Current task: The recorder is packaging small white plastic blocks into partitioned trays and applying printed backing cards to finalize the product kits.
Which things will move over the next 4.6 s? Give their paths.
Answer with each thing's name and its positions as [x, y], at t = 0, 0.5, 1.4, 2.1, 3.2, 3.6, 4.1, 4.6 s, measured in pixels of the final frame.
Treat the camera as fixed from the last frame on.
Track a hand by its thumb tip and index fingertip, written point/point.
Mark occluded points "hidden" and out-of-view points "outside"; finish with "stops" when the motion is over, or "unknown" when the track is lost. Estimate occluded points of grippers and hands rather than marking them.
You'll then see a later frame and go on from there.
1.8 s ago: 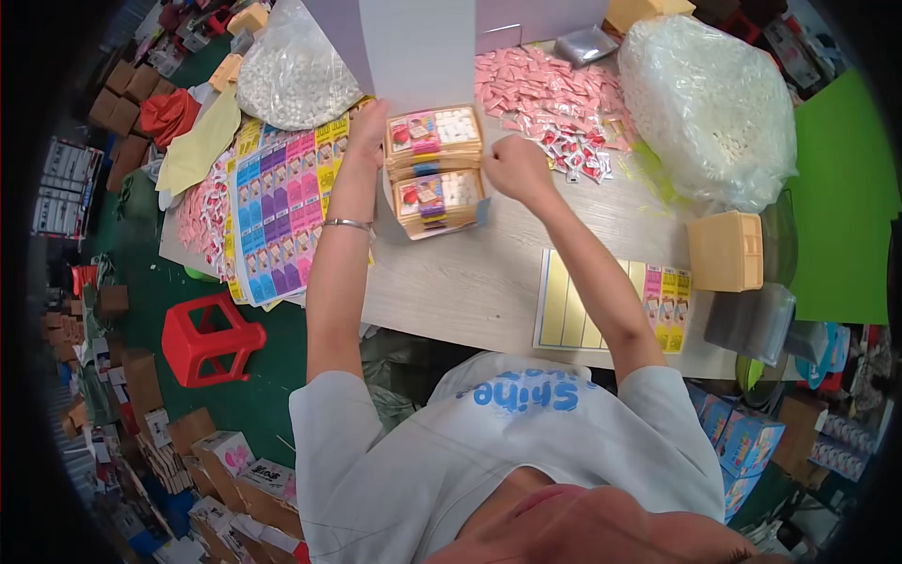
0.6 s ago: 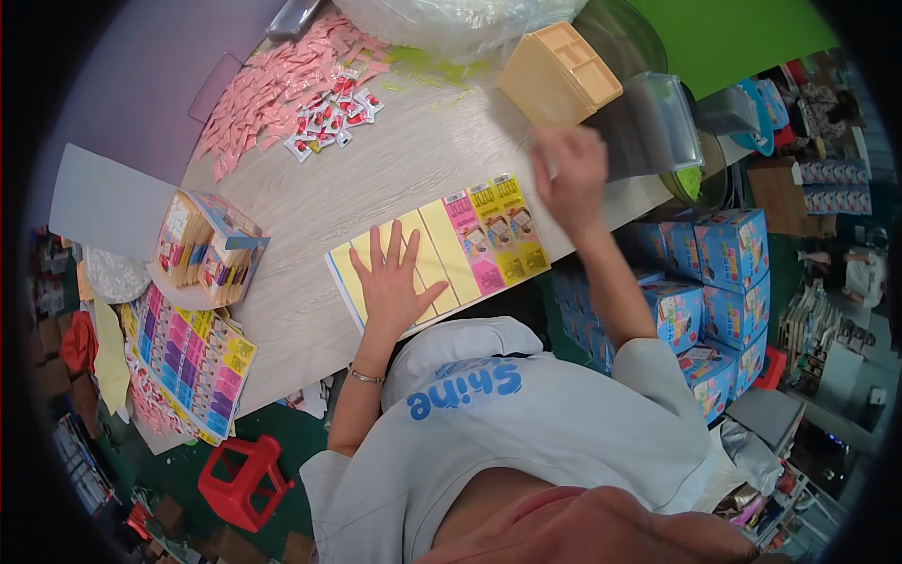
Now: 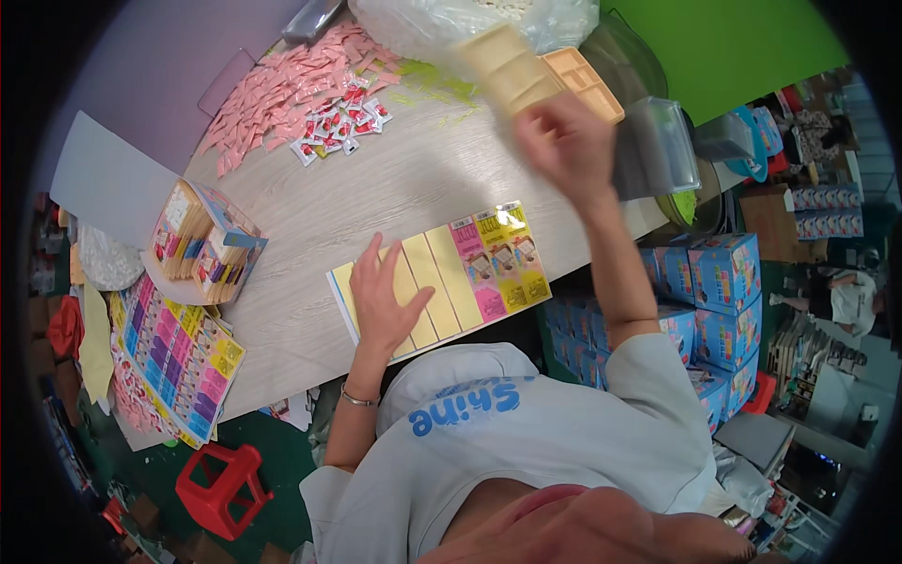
beige partitioned tray: [507, 70] [334, 225] [315, 223] [300, 227] stops
beige partitioned tray: hidden [579, 80] [364, 198] [360, 204] [338, 205] [339, 212] stops
beige partitioned tray: hidden hidden hidden [586, 44] [395, 183] [385, 186] stops
beige partitioned tray: hidden hidden hidden hidden [585, 55] [433, 164] stops
beige partitioned tray: hidden hidden hidden hidden hidden hidden [570, 76] [480, 152]
left hand: [428, 286]/[397, 240] [305, 219]/[280, 207] [376, 223]/[352, 180] [361, 225]/[340, 187] [406, 205]/[396, 167] [414, 200]/[398, 158] [442, 189]/[433, 153] [448, 187]/[432, 144]
right hand: [522, 117]/[527, 120] [590, 103]/[600, 106] [383, 182]/[392, 179] [592, 71]/[597, 85] [590, 84]/[596, 87] [433, 182]/[441, 175] [578, 93]/[585, 95] [480, 164]/[488, 165]

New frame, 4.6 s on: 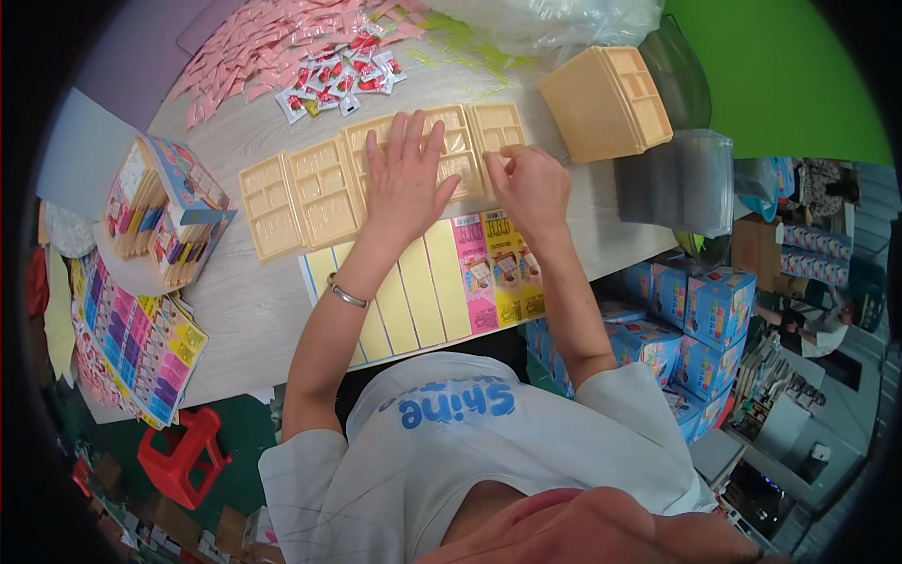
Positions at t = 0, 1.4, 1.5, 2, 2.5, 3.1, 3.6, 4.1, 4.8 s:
beige partitioned tray: [498, 141] [510, 158] [497, 157] [495, 151] [496, 154] [495, 155] stops
handful of small white blocks: hidden hidden hidden [515, 163] [513, 170] [511, 177] [493, 175] [500, 177] [501, 182]
left hand: [453, 175]/[443, 123] [516, 208]/[504, 136] [505, 204]/[487, 134] [506, 200]/[490, 135] [503, 199]/[491, 133] [503, 199]/[507, 161] [509, 225]/[517, 173] [503, 215]/[499, 162] [497, 204]/[499, 165]
right hand: [496, 155]/[503, 158] outside outside [505, 133]/[509, 131] [523, 131]/[520, 127] [542, 170]/[545, 156] [545, 171]/[546, 166] [524, 179]/[522, 167] [529, 158]/[528, 139]

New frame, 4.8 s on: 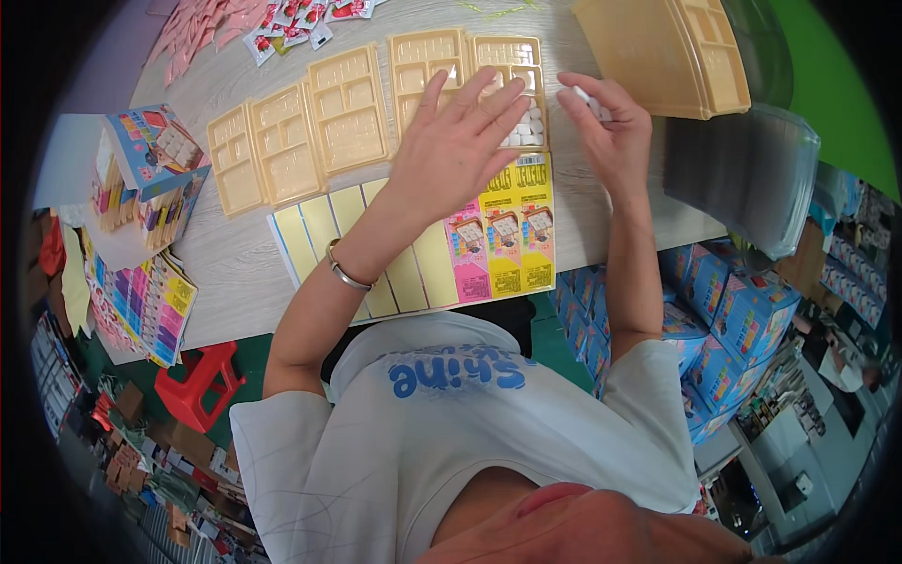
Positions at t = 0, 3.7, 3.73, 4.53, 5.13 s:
handful of small white blocks: [520, 124] [496, 126] stops
handful of small white blocks: hidden hidden hidden [453, 80] [432, 112]
left hand: [513, 150]/[519, 102] [437, 126]/[426, 67] [441, 125]/[432, 67] [431, 146]/[414, 81] [435, 136]/[412, 88]
right hand: [560, 97]/[560, 74] outside unknown

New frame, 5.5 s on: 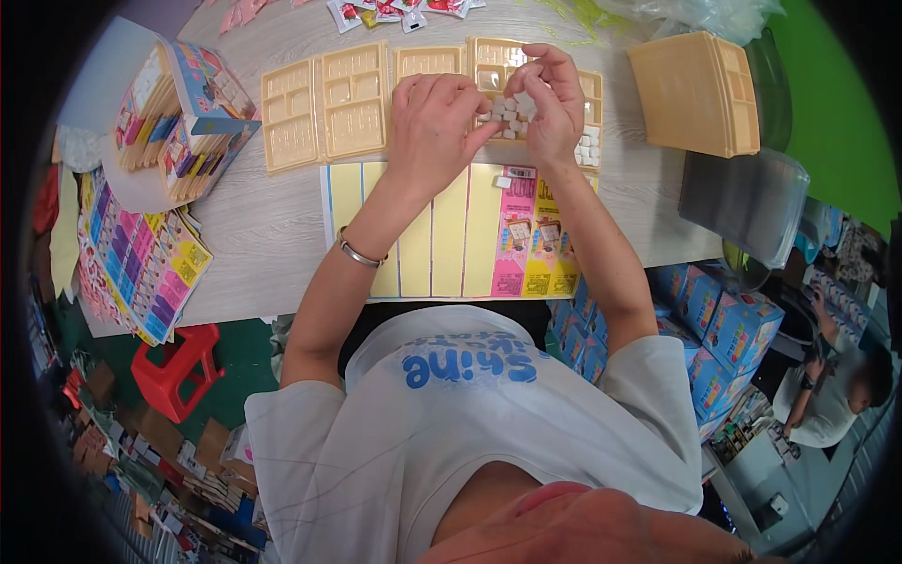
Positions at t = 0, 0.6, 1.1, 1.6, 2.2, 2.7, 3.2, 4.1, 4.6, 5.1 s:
beige partitioned tray: [428, 85] [428, 85] [428, 85] [428, 85] [428, 85] [428, 85] [428, 85] [418, 103] [443, 96] [446, 92]
handful of small white blocks: [512, 114] [522, 118] [519, 121] [508, 125] [513, 124] [518, 121] [512, 114] [487, 106] stops
left hand: [493, 124]/[480, 108] [495, 126]/[503, 110] [490, 134]/[497, 113] [492, 149]/[497, 107] [504, 166]/[523, 112] [504, 164]/[519, 110] [516, 180]/[529, 122] [426, 145]/[423, 74] [433, 157]/[418, 76] [450, 149]/[427, 93]
right hand: [528, 71]/[522, 46] [548, 100]/[545, 88] [573, 101]/[568, 102] [518, 121]/[521, 110] [531, 139]/[533, 129] [536, 152]/[528, 141] [548, 120]/[537, 100] [665, 10]/[645, 6] unknown

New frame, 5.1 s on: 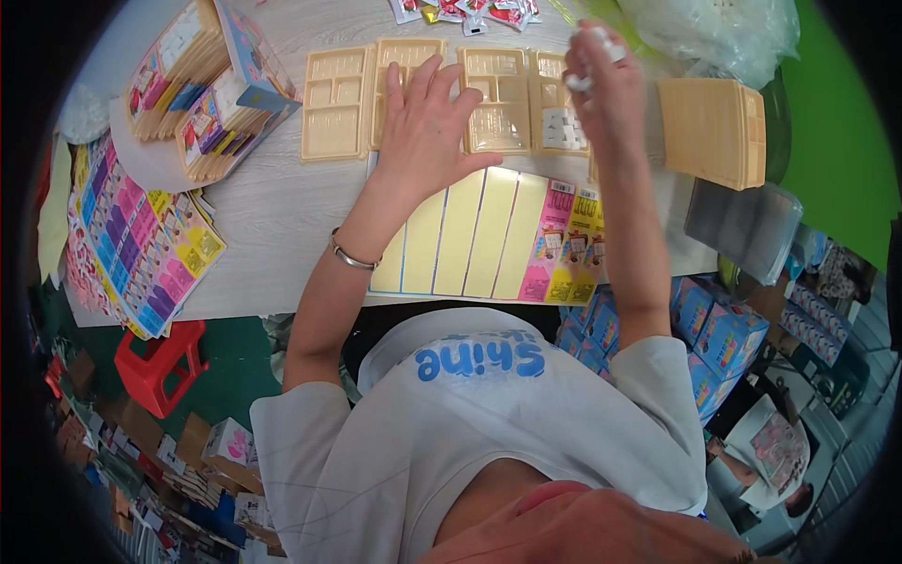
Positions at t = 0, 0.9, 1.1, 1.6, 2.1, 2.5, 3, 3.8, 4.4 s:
handful of small white blocks: [592, 63] [504, 141] [509, 143] [509, 128] [516, 125] [501, 127] stops
left hand: [491, 155]/[476, 98] [464, 148]/[457, 120] [458, 138]/[457, 121] [490, 154]/[488, 136] [486, 155]/[494, 113] [470, 124]/[482, 78] [487, 114]/[490, 96] [475, 131]/[482, 105] [464, 129]/[481, 72]
right hand: [593, 30]/[589, 24] [542, 81]/[522, 102] [535, 76]/[510, 101] [565, 87]/[541, 92] [509, 125]/[513, 117] [494, 118]/[496, 91] [523, 133]/[524, 116] [533, 119]/[536, 103] [522, 127]/[528, 114]

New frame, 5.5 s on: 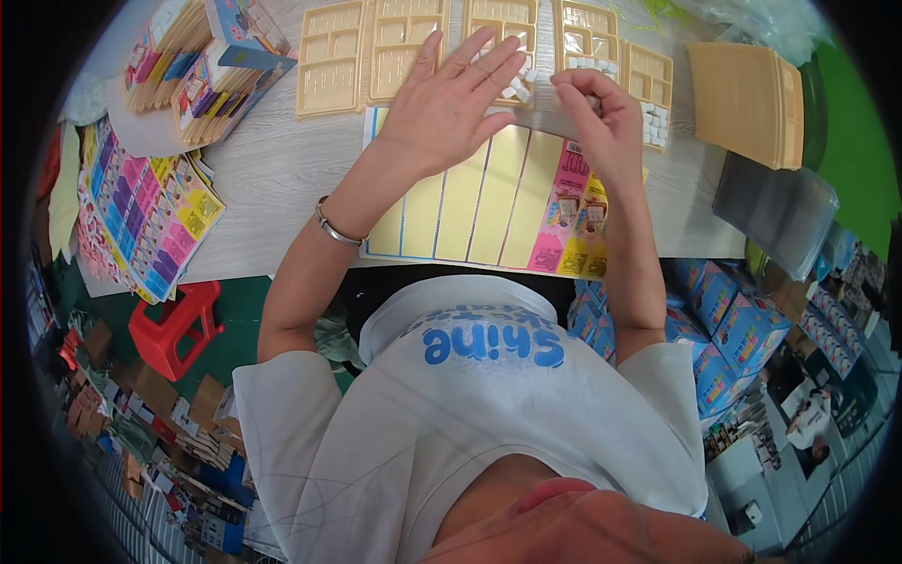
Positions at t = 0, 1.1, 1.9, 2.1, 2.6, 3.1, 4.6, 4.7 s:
beige partitioned tray: [406, 47] [406, 47] [414, 48] [431, 46] [433, 53] [429, 56] stops
handful of small white blocks: [512, 79] [498, 53] [482, 64] stops
handful of small white blocks: hidden hidden hidden outside [443, 80] [452, 76] [440, 81] [440, 83]
left hand: [505, 114]/[522, 59] [564, 133]/[559, 57] [426, 109]/[418, 26] [450, 105]/[431, 31] [464, 111]/[436, 35] [441, 98]/[437, 77] [421, 98]/[413, 80] [425, 94]/[419, 77]

